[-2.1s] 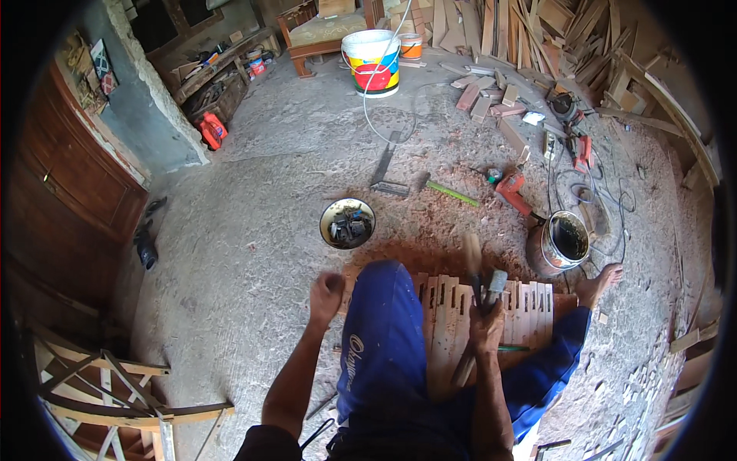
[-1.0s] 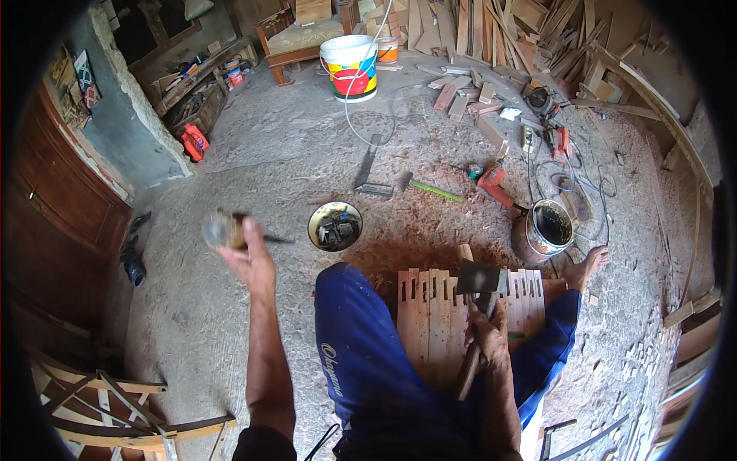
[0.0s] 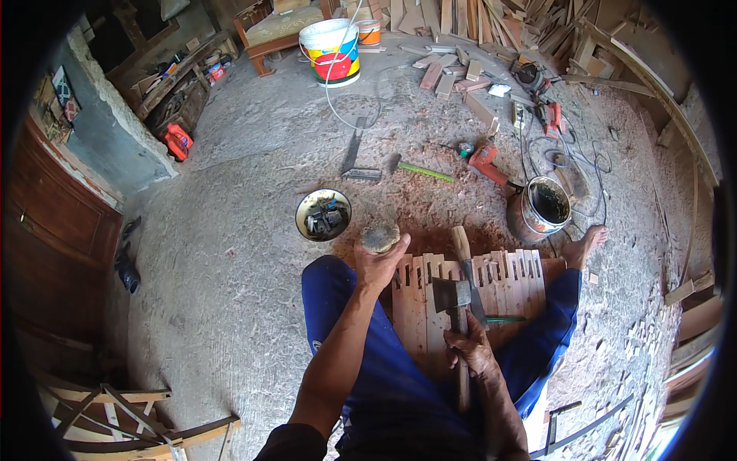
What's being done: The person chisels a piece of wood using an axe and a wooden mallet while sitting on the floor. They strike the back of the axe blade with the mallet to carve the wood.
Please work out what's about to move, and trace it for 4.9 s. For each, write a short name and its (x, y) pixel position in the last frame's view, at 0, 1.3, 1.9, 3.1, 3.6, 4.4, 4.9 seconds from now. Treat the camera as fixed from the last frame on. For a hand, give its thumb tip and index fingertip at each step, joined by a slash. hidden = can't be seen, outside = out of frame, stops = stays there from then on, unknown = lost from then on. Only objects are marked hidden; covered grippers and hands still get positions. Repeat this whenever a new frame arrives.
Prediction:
small axe with wooden handle: (458, 323) (460, 320) (510, 224) (466, 298) (464, 298) (417, 237) (414, 159)
narrow chisel with thick round wooden handle: (381, 245) (378, 246) (392, 274) (390, 260) (380, 212) (387, 216) (391, 218)
left hand: (403, 237)/(394, 233) (403, 237)/(398, 248) (422, 263)/(414, 260) (422, 253)/(412, 256) (406, 214)/(399, 222) (408, 236)/(405, 227) (414, 225)/(406, 222)
right hand: (446, 337)/(451, 308) (448, 336)/(454, 307) (470, 298)/(484, 230) (450, 330)/(461, 301) (446, 327)/(455, 303) (456, 271)/(438, 228) (450, 219)/(435, 182)

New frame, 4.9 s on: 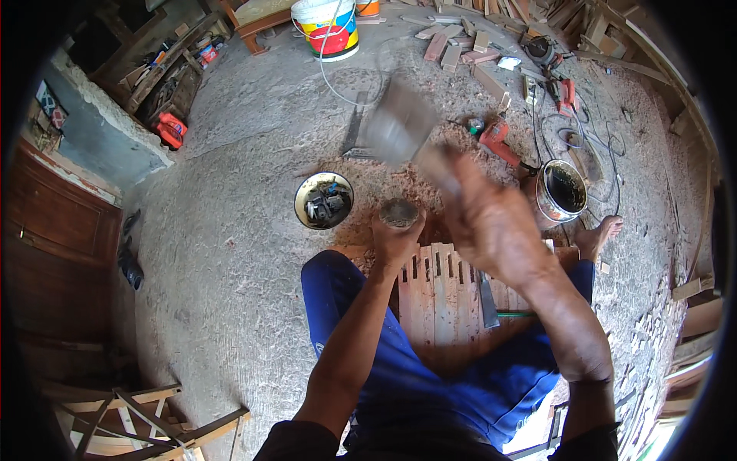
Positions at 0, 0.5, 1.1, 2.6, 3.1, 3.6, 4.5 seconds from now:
small axe with wooden handle: (424, 148) (442, 97) (490, 277) (473, 284) (421, 199) (519, 87) (462, 243)
narrow chisel with thick round wooden handle: (397, 221) (396, 208) (393, 209) (408, 239) (400, 227) (393, 217) (401, 207)
left hand: (423, 216)/(414, 212) (417, 200)/(411, 200) (411, 178)/(405, 185) (424, 225)/(416, 219) (415, 209)/(404, 196) (420, 207)/(409, 202) (416, 183)/(413, 186)
right hand: (465, 218)/(448, 175) (458, 181)/(456, 156) (478, 309)/(488, 276) (466, 317)/(482, 274) (461, 253)/(446, 197) (526, 136)/(524, 92) (469, 278)/(470, 238)

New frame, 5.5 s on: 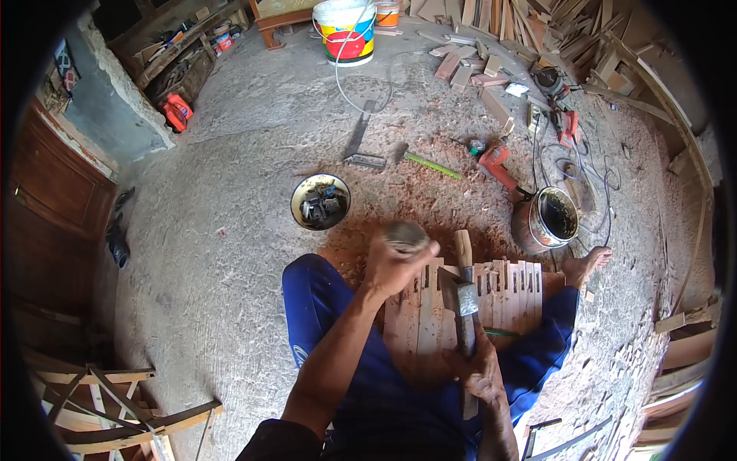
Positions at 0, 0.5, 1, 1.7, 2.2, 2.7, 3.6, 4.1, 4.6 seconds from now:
small axe with wooden handle: (465, 323) (465, 323) (457, 336) (416, 272) (688, 288) (429, 211) (476, 307) (458, 316) (458, 316)
narrow chisel with thick round wooden handle: (404, 245) (384, 229) (406, 263) (402, 261) (399, 260) (387, 215) (406, 173) (393, 212) (384, 215)
left hand: (431, 241)/(420, 248) (409, 215)/(401, 223) (431, 253)/(419, 252) (406, 260)/(405, 246) (423, 252)/(410, 243) (412, 199)/(409, 196) (425, 183)/(418, 165) (419, 204)/(412, 204) (412, 213)/(405, 212)
right hand: (448, 354)/(464, 321) (446, 354)/(463, 321) (443, 343)/(464, 313) (447, 316)/(438, 275) (553, 285)/(561, 275) (454, 260)/(454, 225) (452, 334)/(463, 312) (438, 348)/(448, 327) (438, 348)/(449, 325)

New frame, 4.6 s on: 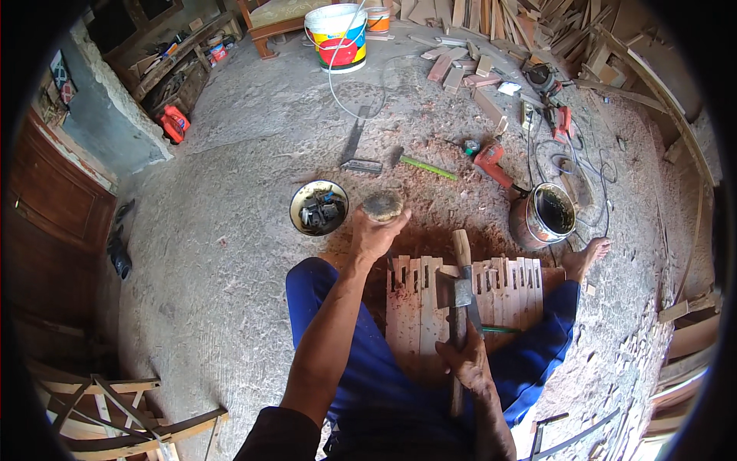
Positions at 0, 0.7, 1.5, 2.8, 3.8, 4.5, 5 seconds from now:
small axe with wooden handle: (458, 313) (417, 251) (428, 259) (469, 286) (459, 328) (457, 329) (434, 317)
narrow chisel with thick round wooden handle: (382, 217) (382, 259) (396, 256) (398, 207) (398, 222) (403, 231) (386, 275)
left hand: (409, 214)/(403, 213) (405, 254)/(407, 234) (413, 245)/(403, 239) (411, 190)/(407, 192) (425, 222)/(409, 205) (427, 227)/(416, 222) (407, 279)/(401, 268)
right hand: (440, 346)/(450, 323) (452, 298)/(445, 246) (455, 289)/(455, 260) (447, 314)/(464, 281) (442, 354)/(450, 341) (439, 355)/(453, 333) (438, 347)/(450, 311)

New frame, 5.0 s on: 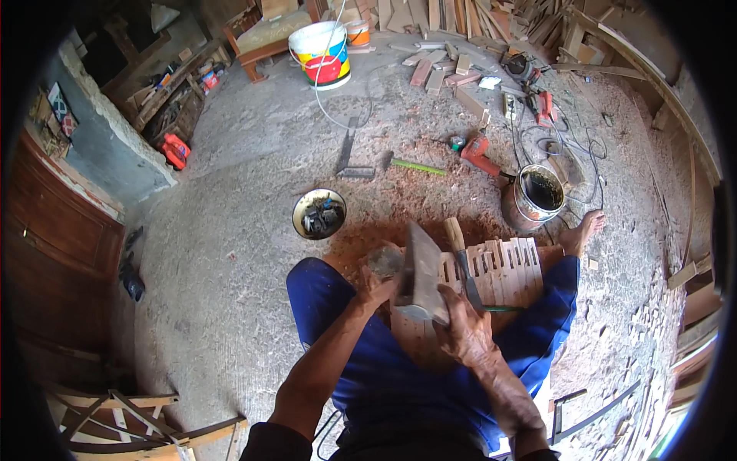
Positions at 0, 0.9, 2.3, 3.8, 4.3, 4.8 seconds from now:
small axe with wooden handle: (431, 294) (418, 239) (405, 205) (405, 144) (410, 153) (444, 215)
narrow chisel with thick round wooden handle: (386, 264) (387, 237) (390, 228) (389, 213) stops
left hand: (405, 265)/(399, 256) (408, 233)/(404, 226) (408, 204)/(406, 197) (401, 193)/(397, 204) (401, 197)/(397, 207) (394, 204)/(388, 205)
right hand: (439, 323)/(445, 286) (410, 260)/(424, 224) (435, 219)/(430, 205) (423, 177)/(419, 164) (432, 183)/(428, 170) (439, 244)/(443, 218)

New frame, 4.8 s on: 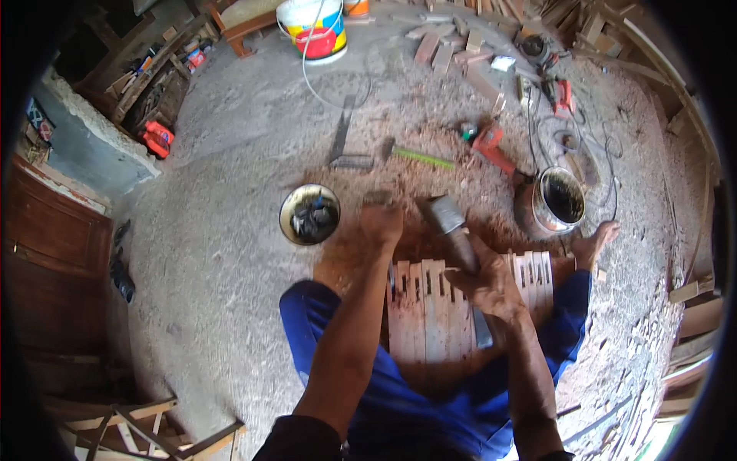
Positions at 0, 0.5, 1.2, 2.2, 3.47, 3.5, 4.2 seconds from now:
small axe with wooden handle: (456, 240) (462, 313) (459, 324) (434, 330) (413, 286) (414, 279) (462, 301)
narrow chisel with thick round wooden handle: (381, 221) (381, 223) (379, 227) (340, 209) (381, 294) (385, 290) (395, 327)
left hand: (394, 209)/(387, 209) (400, 213)/(394, 223) (388, 204)/(385, 213) (368, 195)/(354, 192) (413, 265)/(405, 255) (415, 268)/(406, 258) (422, 318)/(413, 318)
right hand: (448, 276)/(454, 242) (448, 344)/(457, 311) (444, 351)/(449, 332) (439, 344)/(436, 323) (456, 316)/(439, 269) (459, 321)/(443, 272) (454, 335)/(466, 298)

